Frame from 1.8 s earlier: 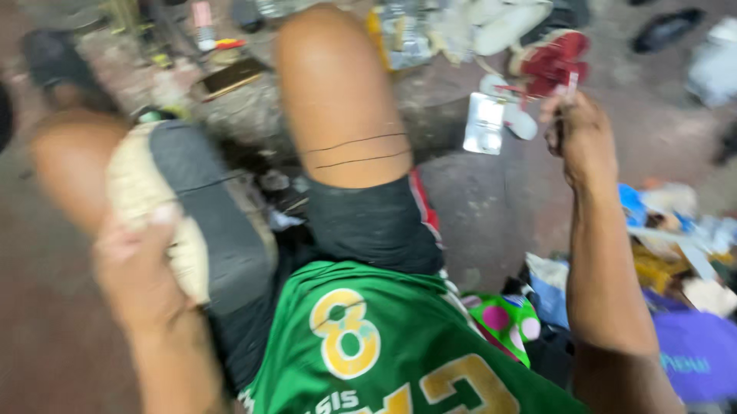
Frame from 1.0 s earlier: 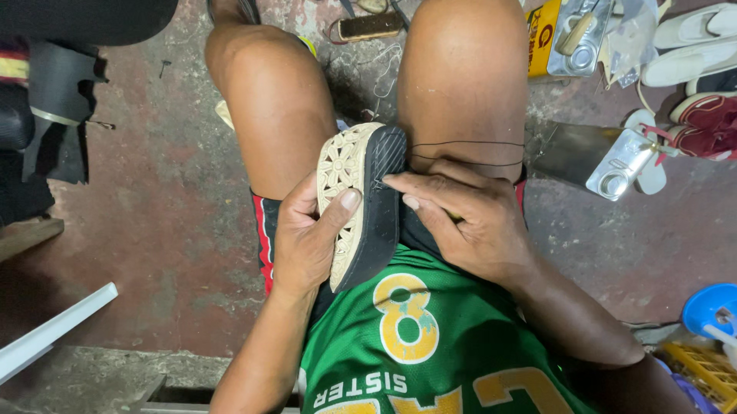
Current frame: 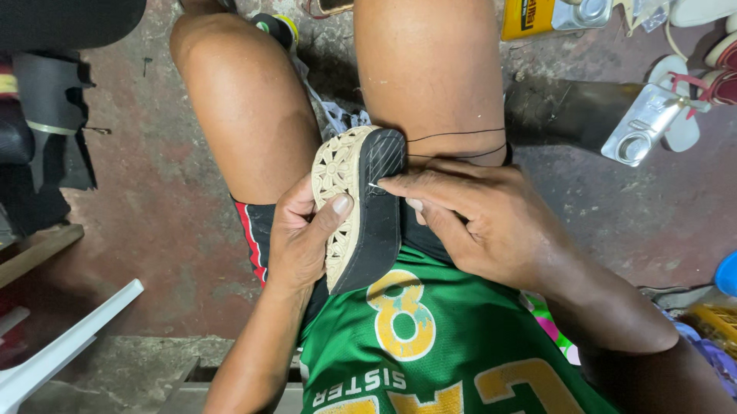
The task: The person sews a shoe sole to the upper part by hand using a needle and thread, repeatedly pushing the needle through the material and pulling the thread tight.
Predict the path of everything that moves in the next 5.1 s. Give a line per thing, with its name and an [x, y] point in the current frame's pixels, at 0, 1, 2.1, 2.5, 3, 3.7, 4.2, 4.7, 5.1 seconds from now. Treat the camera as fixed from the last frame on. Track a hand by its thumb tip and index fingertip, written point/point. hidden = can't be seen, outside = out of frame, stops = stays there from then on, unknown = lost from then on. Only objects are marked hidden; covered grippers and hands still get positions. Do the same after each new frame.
cream cut-out shoe with black sole: [359, 207] [372, 211] [373, 203] [378, 204] [376, 203] [372, 207] [366, 205] [370, 209] [373, 207]
stitching awl with yellowish handle: [415, 198] [428, 209] [416, 202] [438, 195] [438, 190] [421, 201] [416, 197] [440, 187] [472, 187]
black sewing thread: [451, 135] [451, 135] [457, 145] [459, 148] [439, 147] [451, 150] [447, 152] [424, 183] [432, 192]
left hand: [353, 191]/[361, 157] [370, 204]/[375, 185] [391, 187]/[396, 163] [368, 208]/[366, 197] [284, 197]/[300, 207] [367, 206]/[371, 196] [369, 196]/[372, 182] [369, 205]/[377, 190] [388, 249]/[330, 182]
right hand: [422, 206]/[388, 180] [431, 207]/[408, 191] [413, 204]/[417, 195] [437, 199]/[429, 191] [437, 195]/[421, 184] [422, 203]/[406, 188] [408, 209]/[410, 190] [405, 201]/[455, 175] [438, 193]/[484, 177]

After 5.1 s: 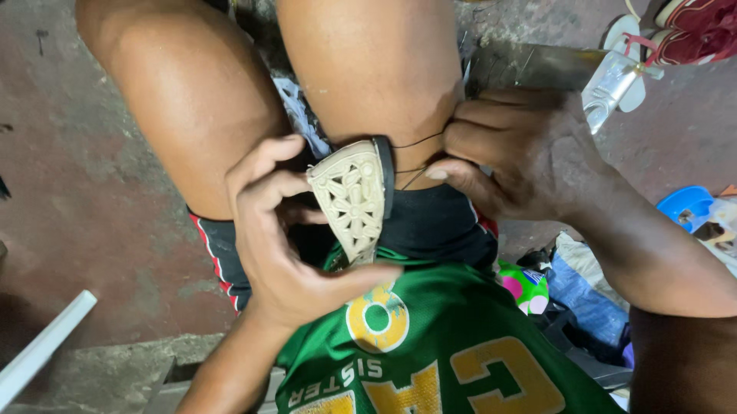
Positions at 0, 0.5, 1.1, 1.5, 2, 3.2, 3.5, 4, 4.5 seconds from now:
cream cut-out shoe with black sole: [355, 201] [335, 206] [352, 203] [321, 207] [325, 216] [343, 172] [363, 176] [354, 183] [353, 187]
stitching awl with yellowish handle: [461, 168] [485, 167] [444, 231] [463, 185] hidden [427, 204] [482, 158] hidden hidden
black sewing thread: [415, 173] [414, 164] [390, 200] [395, 164] [381, 127] [359, 236] [397, 221] [387, 207] [393, 174]
left hand: [376, 246]/[302, 178] [375, 231]/[287, 173] [372, 213]/[358, 201] [250, 200]/[237, 133] [271, 212]/[257, 156] [396, 219]/[318, 147] [416, 225]/[330, 149] [399, 228]/[313, 134] [389, 225]/[287, 102]
right hand: [425, 177]/[473, 155] [451, 178]/[502, 167] [405, 251]/[413, 198] [438, 162]/[448, 164] [532, 159]/[549, 129] [374, 210]/[388, 199] [466, 128]/[473, 125] [624, 7]/[611, 5] [490, 150]/[487, 109]

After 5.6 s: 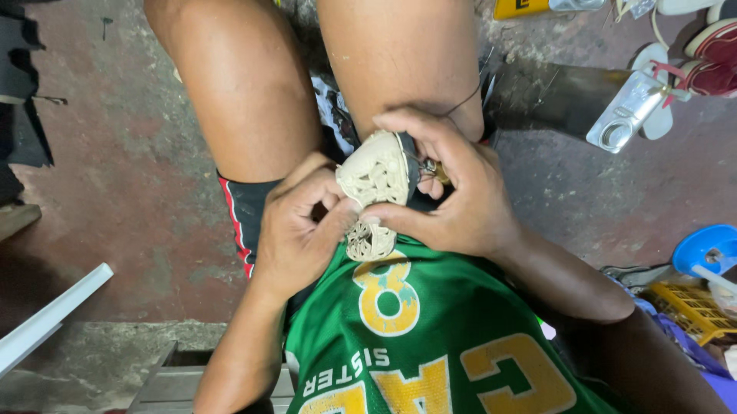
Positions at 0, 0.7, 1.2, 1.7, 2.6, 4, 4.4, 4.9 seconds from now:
cream cut-out shoe with black sole: [375, 190] [354, 187] [327, 192] [304, 201] [323, 188] [334, 173] [331, 174] [329, 182]
stitching awl with yellowish handle: [435, 170] [411, 159] [374, 167] [360, 174] [370, 170] [374, 149] [368, 146] [389, 142]
black sewing thread: [424, 170] [400, 164] [363, 167] [352, 175] [275, 204] [325, 188] [288, 191] [365, 160]
left hand: [356, 201]/[348, 194] [327, 197]/[324, 196] [215, 222]/[235, 229] [282, 210]/[239, 241] [196, 200]/[186, 225] [315, 183]/[283, 210] [244, 189]/[252, 212] [312, 181]/[295, 182]
right hand: [371, 223]/[386, 120] [366, 210]/[351, 102] [327, 209]/[316, 104] [315, 217]/[296, 132] [330, 204]/[318, 112] [340, 197]/[333, 101] [345, 190]/[330, 100] [364, 190]/[366, 112]

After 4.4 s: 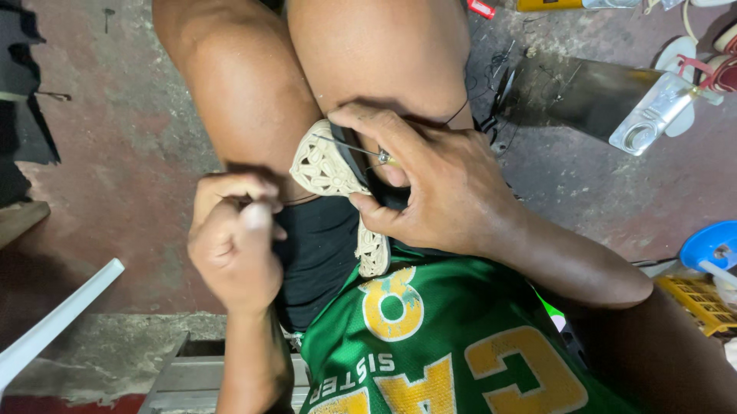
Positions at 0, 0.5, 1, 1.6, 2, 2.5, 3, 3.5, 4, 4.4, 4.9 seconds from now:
cream cut-out shoe with black sole: [346, 186] [341, 190] [349, 197] [365, 203] [342, 186] [357, 216] [354, 215] [368, 200] [370, 202] [378, 206] [386, 205]
stitching awl with yellowish handle: [383, 158] [405, 152] [491, 139] [441, 118] [463, 170] [457, 210] [424, 212] [439, 188] [447, 184] [450, 189] [445, 190]
black sewing thread: [299, 199] [378, 167] [409, 175] [306, 188] [414, 140] [476, 113] stops
left hand: [256, 199]/[263, 222] [324, 189]/[307, 190] [339, 189]/[294, 217] [336, 203]/[311, 207] [345, 195]/[332, 188] [310, 193]/[320, 170] [327, 194]/[328, 183] [355, 192]/[359, 169] [373, 188]/[374, 170] [386, 202]/[385, 177] [394, 203]/[394, 175]
right hand: [359, 201]/[345, 111] [378, 201]/[381, 122] [463, 154]/[474, 167] [415, 127]/[418, 151] [460, 125]/[431, 144] [442, 204]/[419, 183] [414, 211]/[385, 192] [445, 198]/[417, 171] [452, 185]/[421, 168] [453, 189]/[426, 177] [463, 203]/[427, 178]

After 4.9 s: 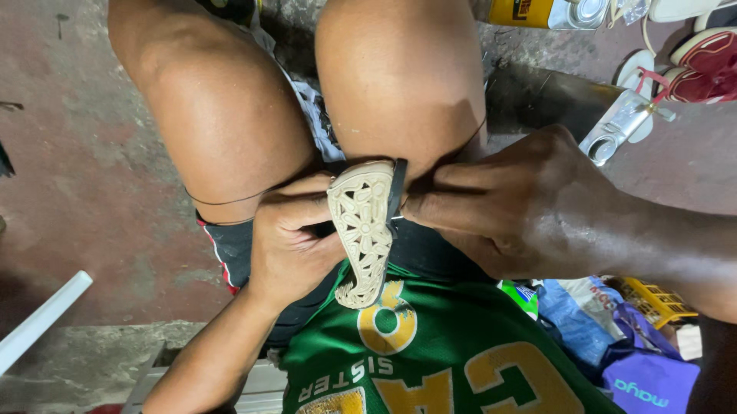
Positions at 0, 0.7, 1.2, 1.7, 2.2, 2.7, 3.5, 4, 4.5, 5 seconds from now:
cream cut-out shoe with black sole: [366, 230] [368, 233] [369, 237] [382, 233] [359, 232] [356, 226] [357, 229] [377, 238] [352, 231] [357, 205]
stitching awl with yellowish handle: [426, 216] [423, 220] [443, 212] [463, 190] [445, 203] [435, 210] [423, 209] [472, 192] [525, 162] [507, 207]
black sewing thread: [230, 201] [230, 201] [199, 234] [349, 232] [322, 206] [458, 118] [467, 123] [436, 197] [428, 184] [449, 212]
left hand: [374, 227]/[374, 200] [382, 216]/[383, 187] [134, 255]/[150, 256] [349, 244]/[328, 223] [318, 211]/[339, 202] [346, 217]/[352, 208] [359, 215]/[361, 201] [360, 228]/[370, 199] [389, 233]/[289, 189] [435, 237]/[431, 229]
right hand: [444, 228]/[407, 205] [413, 223]/[418, 214] [423, 213]/[419, 206] [433, 199]/[428, 192] [427, 206]/[408, 198] [426, 213]/[407, 200] [397, 233]/[423, 205] [422, 225]/[489, 183] [471, 174]/[526, 163] [456, 231]/[515, 207]

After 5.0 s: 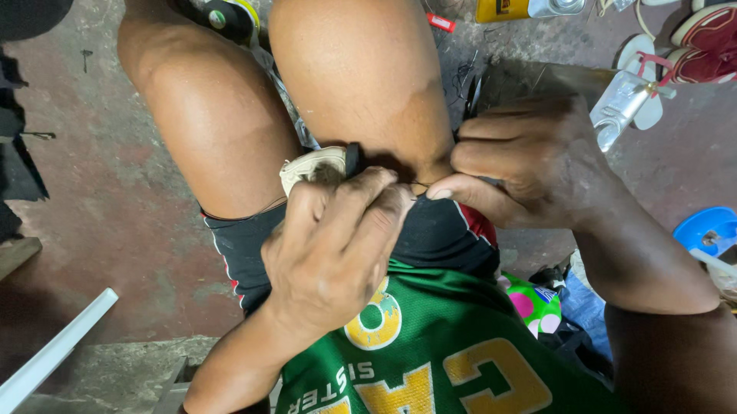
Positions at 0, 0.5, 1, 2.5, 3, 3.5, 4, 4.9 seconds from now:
cream cut-out shoe with black sole: [322, 178] [346, 224] [328, 173] [344, 218] [342, 224] [343, 226] [361, 217] [333, 221]
stitching awl with yellowish handle: [472, 179] [452, 203] [414, 212] [420, 194] [417, 199] [411, 203] [432, 189] [382, 200]
black sewing thread: [417, 187] [387, 216] [382, 220] [400, 193] [292, 218] [269, 219] [283, 203] [367, 197]
left hand: [399, 206]/[389, 195] [327, 232]/[319, 171] [412, 245]/[370, 158] [244, 237]/[268, 245] [299, 230]/[255, 255] [219, 231]/[208, 260] [201, 235]/[192, 222] [344, 215]/[340, 200]
right hand: [426, 205]/[481, 180] [409, 222]/[410, 214] [404, 196]/[406, 185] [363, 225]/[362, 154] [365, 223]/[354, 163] [368, 228]/[351, 169] [380, 215]/[378, 145] [342, 255]/[324, 163]

